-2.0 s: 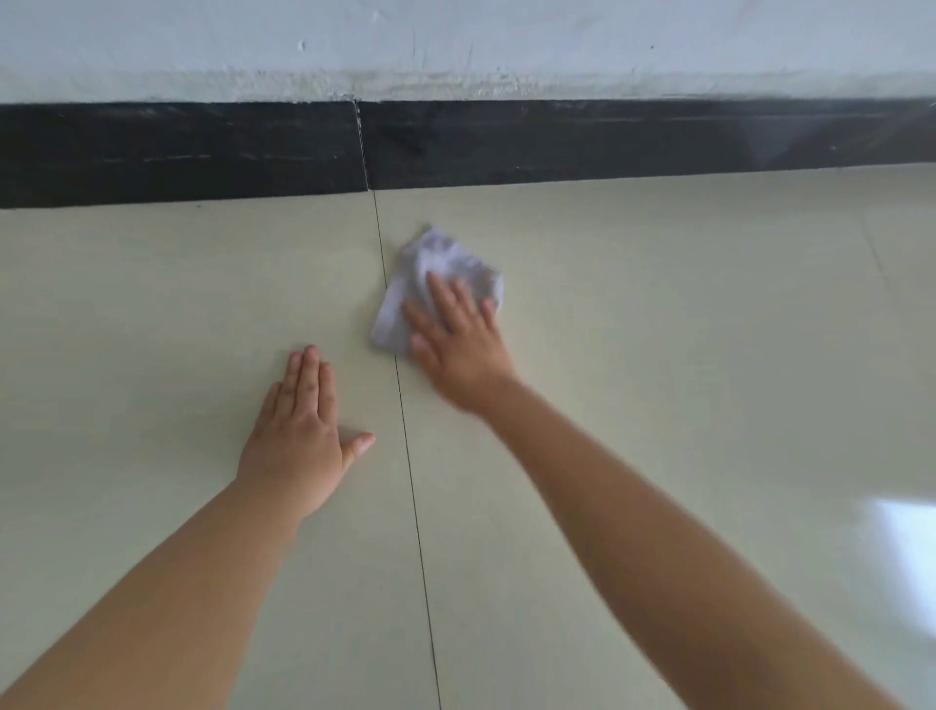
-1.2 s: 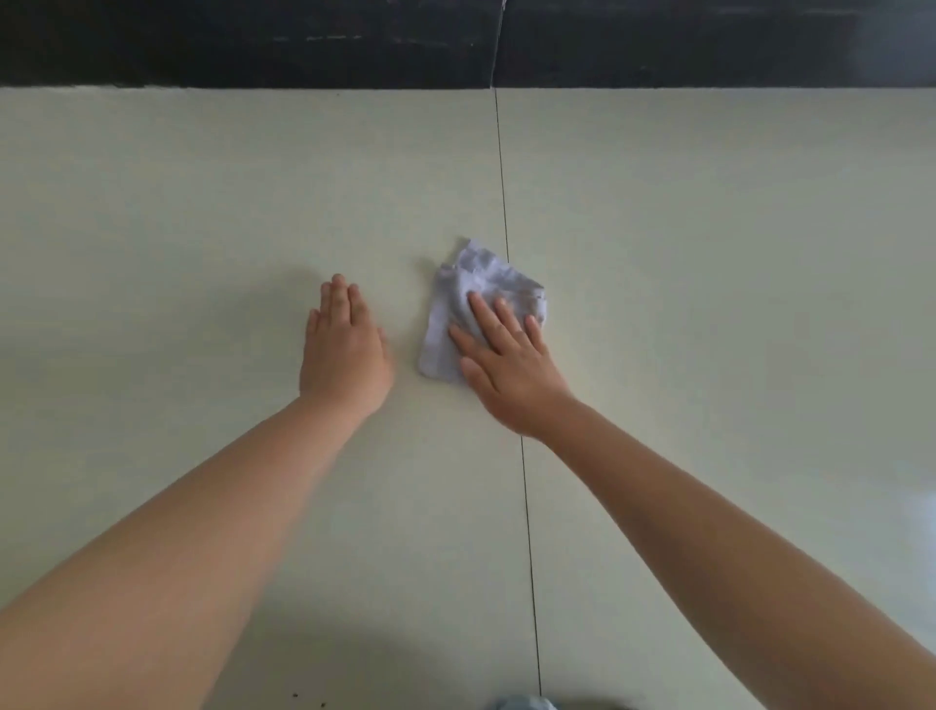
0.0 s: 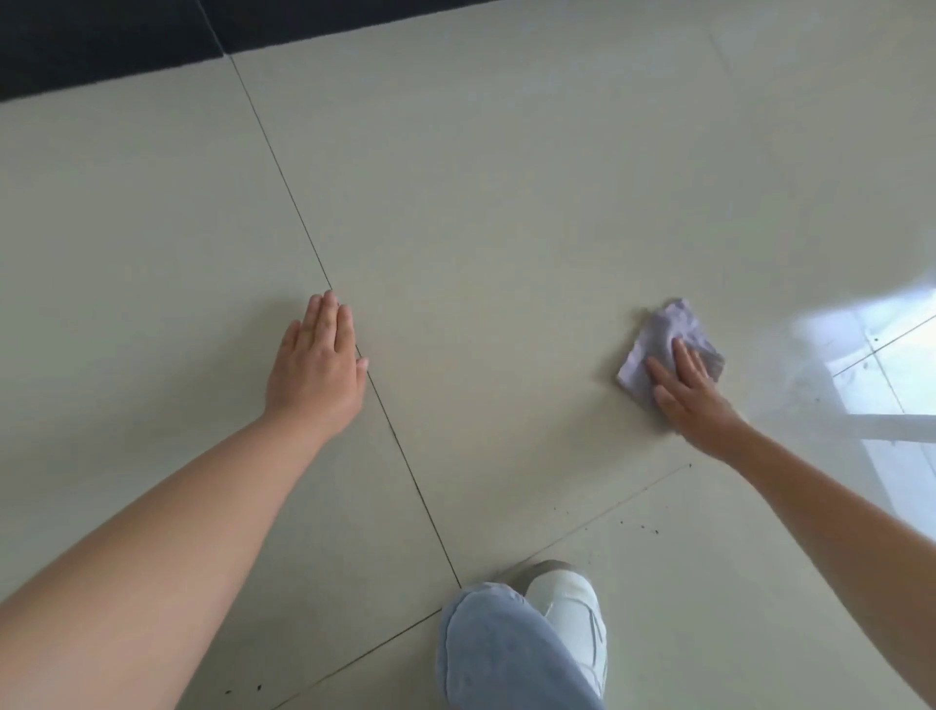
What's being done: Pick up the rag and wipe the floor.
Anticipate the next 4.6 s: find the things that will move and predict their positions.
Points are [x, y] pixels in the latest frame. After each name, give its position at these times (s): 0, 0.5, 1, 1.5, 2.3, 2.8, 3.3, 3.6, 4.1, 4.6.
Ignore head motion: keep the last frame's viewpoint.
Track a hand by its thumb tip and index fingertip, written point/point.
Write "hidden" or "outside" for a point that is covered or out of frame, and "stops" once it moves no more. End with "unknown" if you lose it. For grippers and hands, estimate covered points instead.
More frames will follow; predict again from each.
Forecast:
light purple rag: [668, 356] [544, 246] [545, 247] [601, 344] [755, 288] [748, 259] [739, 197] [778, 261] [641, 146] [630, 32]
left hand: [359, 348]/[333, 294] [383, 334]/[347, 281] [425, 288]/[382, 221] [463, 315]/[392, 232] [565, 230]/[528, 181] [623, 227]/[589, 179] [608, 212]/[580, 172] [566, 213]/[521, 166] [561, 221]/[513, 172] [558, 220]/[509, 175]
right hand: [636, 382]/[655, 349] [514, 295]/[518, 253] [516, 291]/[515, 256] [614, 406]/[593, 385] [730, 303]/[709, 279] [735, 271]/[691, 285] [714, 201]/[695, 187] [760, 273]/[720, 273] [629, 165]/[595, 153] [612, 44]/[598, 25]

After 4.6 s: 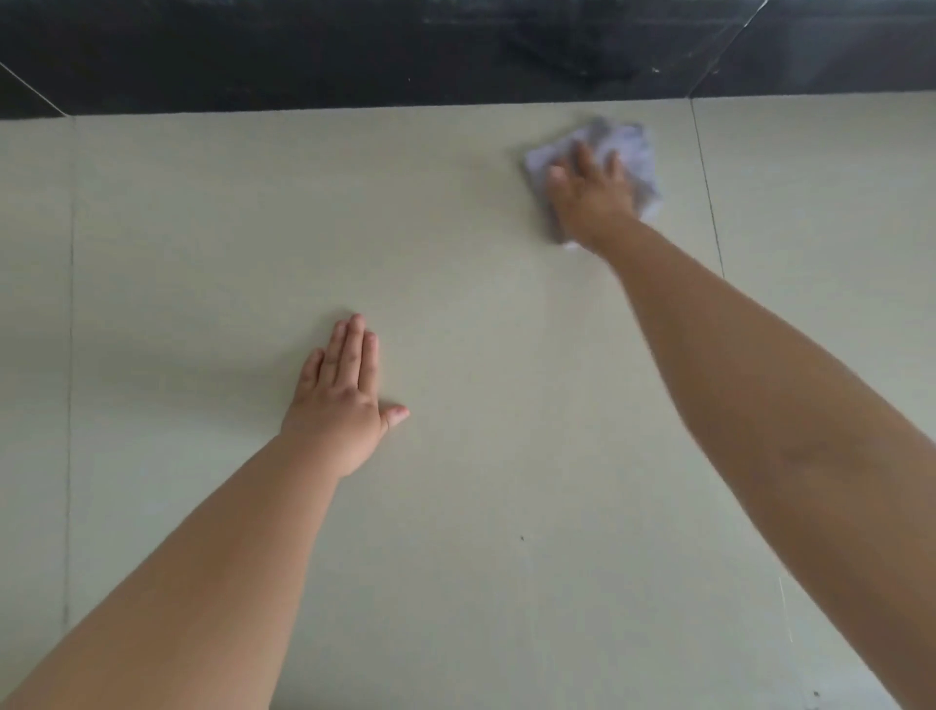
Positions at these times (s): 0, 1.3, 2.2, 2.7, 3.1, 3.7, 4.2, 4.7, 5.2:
light purple rag: [592, 176] [709, 603] hidden hidden hidden hidden hidden hidden hidden
left hand: [402, 395]/[361, 321] [490, 459]/[479, 389] unknown
right hand: [555, 188]/[554, 158] [703, 651]/[676, 560] unknown

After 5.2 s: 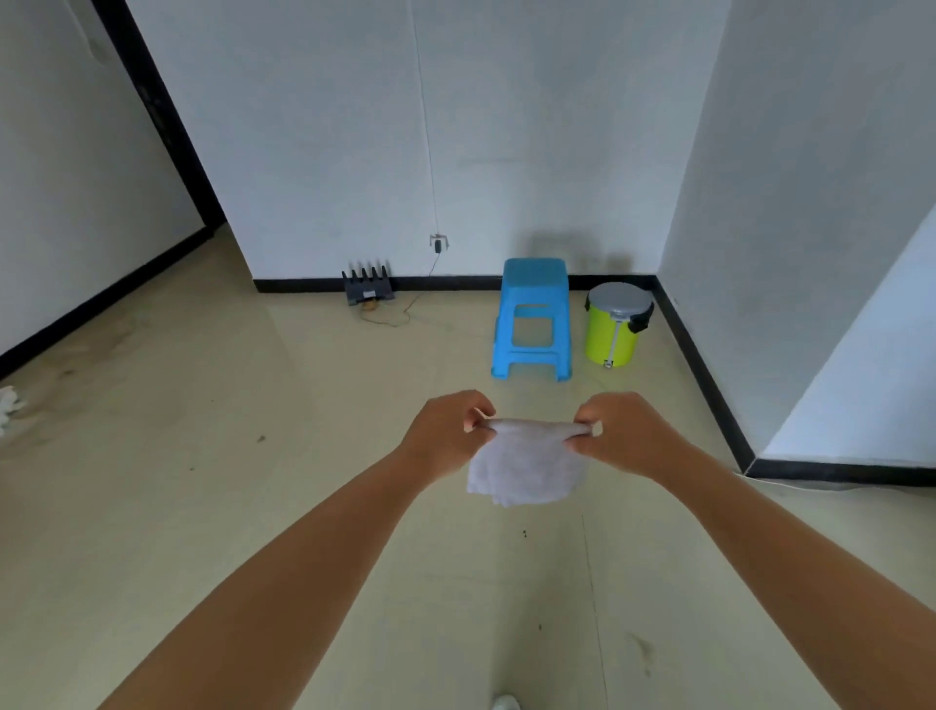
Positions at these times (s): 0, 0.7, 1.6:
light purple rag: [528, 460] [564, 217] [535, 251]
left hand: [485, 421]/[489, 413] [541, 202]/[541, 209] [522, 246]/[523, 251]
right hand: [569, 429]/[575, 429] [584, 204]/[585, 211] [547, 250]/[547, 251]

